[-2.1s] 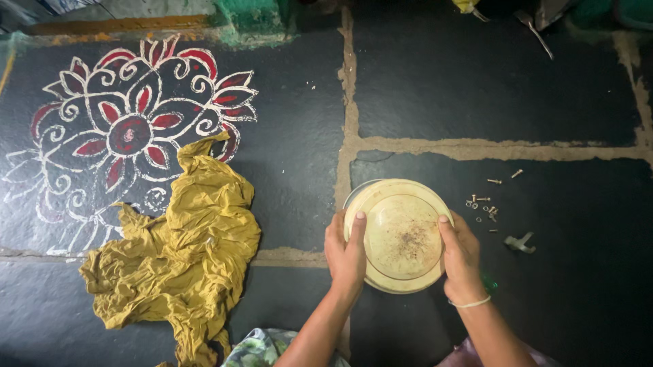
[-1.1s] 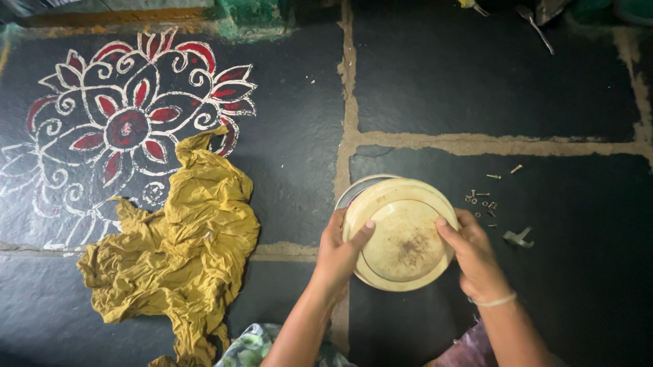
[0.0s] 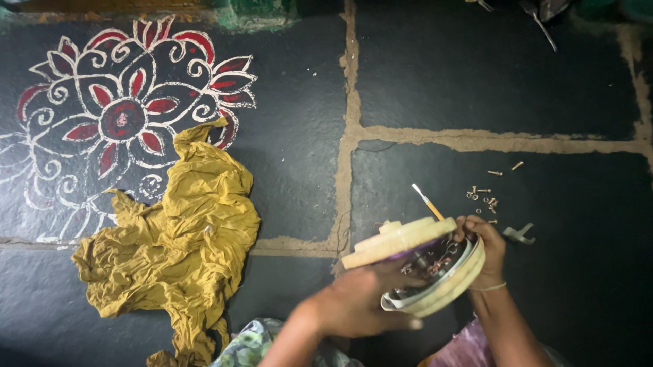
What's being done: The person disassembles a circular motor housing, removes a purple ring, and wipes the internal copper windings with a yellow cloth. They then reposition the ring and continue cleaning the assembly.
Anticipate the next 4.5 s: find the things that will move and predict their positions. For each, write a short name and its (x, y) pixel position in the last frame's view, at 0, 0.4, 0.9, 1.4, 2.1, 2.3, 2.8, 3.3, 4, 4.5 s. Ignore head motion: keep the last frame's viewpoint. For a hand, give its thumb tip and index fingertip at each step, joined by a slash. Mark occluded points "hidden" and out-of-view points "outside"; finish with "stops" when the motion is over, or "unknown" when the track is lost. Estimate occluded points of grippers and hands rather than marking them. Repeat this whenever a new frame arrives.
cream motor housing half with copper windings and shaft: (437, 275) (429, 279) (391, 277) (392, 280) (390, 285) hidden hidden hidden hidden hidden
round cream motor cover with grey interior: (399, 244) (409, 244) (394, 210) (398, 222) (400, 240) (391, 238) (379, 230) (384, 233) (396, 237) (407, 241)
purple ring: (410, 251) (403, 235) (396, 218) hidden hidden hidden hidden hidden hidden hidden
left hand: (417, 331)/(421, 286) (397, 283)/(394, 228) (379, 237)/(369, 203) (382, 249)/(391, 213) (389, 272)/(412, 257) (364, 260)/(382, 233) (336, 246)/(328, 208) (344, 214)/(351, 219) (352, 206)/(363, 214) (341, 216)/(350, 222)
right hand: (473, 222)/(468, 231) (469, 222)/(468, 234) (438, 248)/(446, 261) (432, 252)/(444, 269) (445, 216)/(438, 216) (431, 220)/(427, 217) (423, 225)/(420, 212) (418, 221)/(423, 211) (425, 212)/(418, 207) (445, 249)/(437, 215)

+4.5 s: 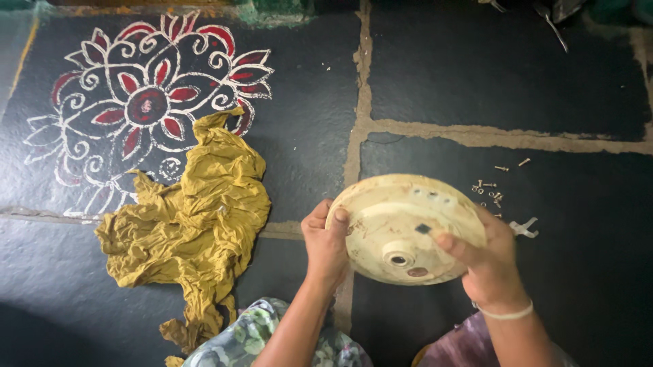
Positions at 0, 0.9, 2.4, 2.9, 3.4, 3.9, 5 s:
cream motor housing half with copper windings and shaft: hidden (378, 242) (378, 242) (378, 242) (379, 244) (374, 244) (371, 208)
round cream motor cover with grey interior: (406, 229) (385, 186) (310, 153) (316, 163) stops
purple ring: hidden (387, 186) (310, 151) (316, 161) stops
left hand: (345, 205)/(353, 213) (349, 219)/(359, 193) (304, 184)/(296, 176) (311, 185)/(300, 181) (333, 212)/(312, 209) (369, 218)/(352, 202) (399, 222)/(383, 201)
right hand: (444, 238)/(438, 208) (465, 199)/(462, 175) (456, 200)/(448, 191) (456, 205)/(449, 197) (377, 235)/(394, 217) (419, 243)/(411, 213) (432, 250)/(444, 217)

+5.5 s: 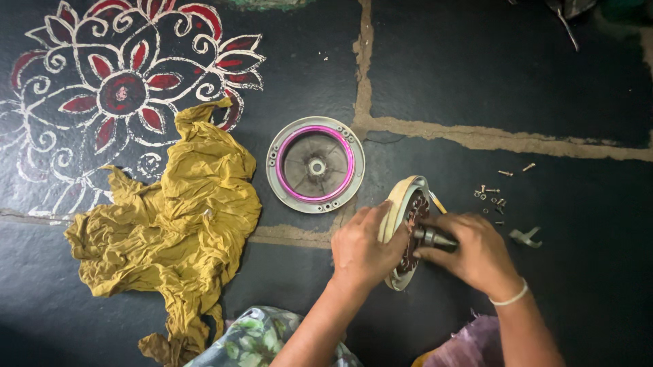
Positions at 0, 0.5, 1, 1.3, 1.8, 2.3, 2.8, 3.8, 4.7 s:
cream motor housing half with copper windings and shaft: (407, 232) (405, 229) (405, 228) (406, 231) (409, 228) (411, 228) (405, 223) (399, 218) (402, 226)
left hand: (403, 225)/(389, 202) (399, 219)/(386, 198) (400, 218)/(389, 196) (400, 222)/(390, 201) (406, 222)/(396, 201) (406, 220)/(394, 201) (372, 207)/(361, 191) (396, 219)/(403, 205) (379, 205)/(374, 200)
right hand: (419, 253)/(426, 222) (417, 243)/(423, 220) (419, 243)/(425, 221) (453, 213)/(430, 216) (466, 198)/(426, 221) (462, 200)/(434, 219) (482, 195)/(470, 197) (415, 219)/(409, 214) (449, 211)/(452, 205)

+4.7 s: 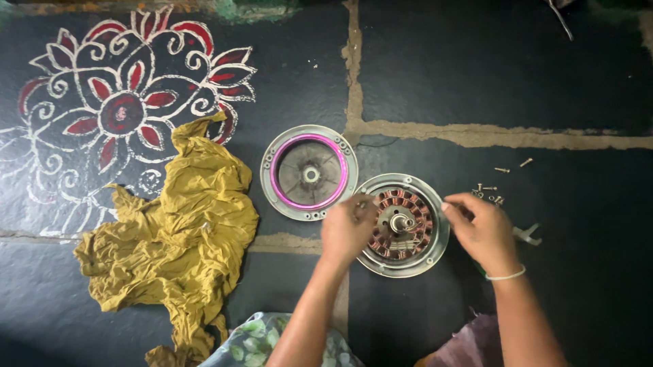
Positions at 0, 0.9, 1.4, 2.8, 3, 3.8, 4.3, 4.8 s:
cream motor housing half with copper windings and shaft: (399, 225) (397, 217) (393, 216) (405, 209) stops
left hand: (375, 205)/(371, 200) (372, 253)/(361, 212) (363, 228)/(362, 221) (372, 219)/(370, 206) (369, 217)/(368, 205) (365, 218)/(366, 201) (356, 209)/(364, 207) (357, 211)/(363, 212)
right hand: (446, 208)/(449, 201) (432, 223)/(430, 202) (396, 216)/(413, 196) (445, 239)/(465, 177) (425, 221)/(441, 199) (418, 228)/(416, 220) (415, 242)/(402, 235) (454, 204)/(453, 187)

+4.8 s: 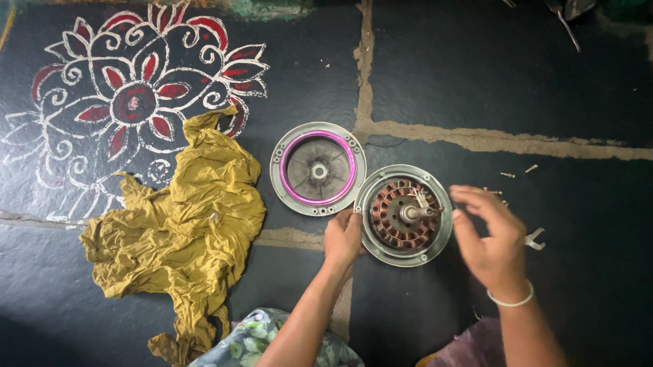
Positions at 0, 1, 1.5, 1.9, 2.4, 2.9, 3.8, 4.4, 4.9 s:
left hand: (358, 213)/(363, 214) (368, 230)/(372, 204) (371, 229)/(375, 211) (373, 229)/(376, 209) (372, 228)/(373, 210) (364, 210)/(370, 213) (366, 215)/(368, 210) (370, 217)/(376, 213) (370, 213)/(377, 211)
right hand: (457, 210)/(456, 192) (439, 225)/(423, 210) (423, 218)/(426, 202) (420, 217)/(435, 203) (419, 219)/(431, 194) (423, 215)/(427, 206) (437, 218)/(431, 201) (429, 220)/(431, 197) (422, 219)/(426, 192)

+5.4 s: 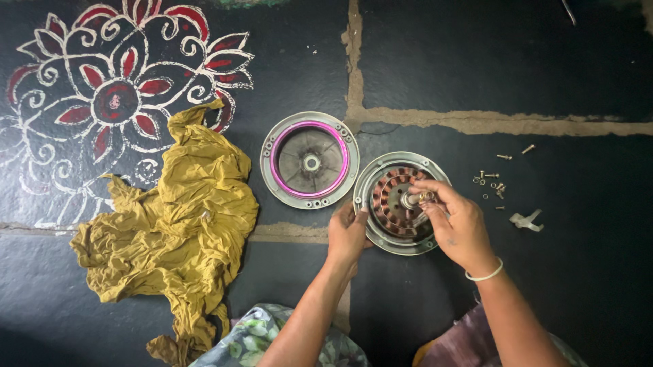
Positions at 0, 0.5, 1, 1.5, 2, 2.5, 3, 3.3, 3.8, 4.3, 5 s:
purple ring: (310, 159) (310, 159) (310, 159) (304, 160) (294, 153) (299, 138) (420, 179) (419, 191) (406, 203) stops
left hand: (365, 207)/(369, 204) (364, 206)/(369, 204) (333, 191)/(327, 189) (328, 194)/(323, 185) (308, 177)/(303, 163) (283, 173)/(293, 162) (360, 193)/(384, 184) (369, 201)/(377, 195) (359, 210)/(357, 197) stops
right hand: (426, 202)/(417, 184) (420, 202)/(419, 182) (449, 190)/(445, 177) (445, 194)/(443, 178) (443, 194)/(441, 178) (448, 190)/(445, 176) (469, 190)/(463, 177) (463, 197)/(459, 185) (437, 207)/(446, 197) (433, 209)/(444, 200) (440, 209)/(442, 197)

